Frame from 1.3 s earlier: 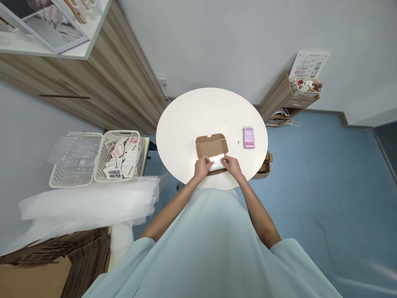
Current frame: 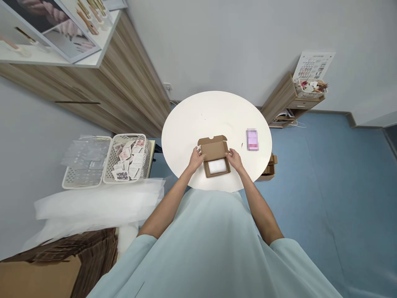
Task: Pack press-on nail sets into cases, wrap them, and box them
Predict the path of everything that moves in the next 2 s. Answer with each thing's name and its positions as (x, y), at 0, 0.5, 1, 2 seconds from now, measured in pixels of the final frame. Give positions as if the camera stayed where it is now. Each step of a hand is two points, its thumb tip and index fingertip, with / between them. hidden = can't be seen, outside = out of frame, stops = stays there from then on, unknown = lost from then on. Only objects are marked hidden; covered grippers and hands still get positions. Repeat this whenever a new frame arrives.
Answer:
brown cardboard mailer box: (215, 159) (216, 164) (217, 169) (215, 166)
left hand: (205, 154)/(197, 144) (206, 160)/(202, 148) (206, 175)/(204, 163) (203, 177)/(207, 173)
right hand: (226, 153)/(228, 148) (226, 158)/(229, 148) (229, 176)/(230, 163) (229, 177)/(225, 179)

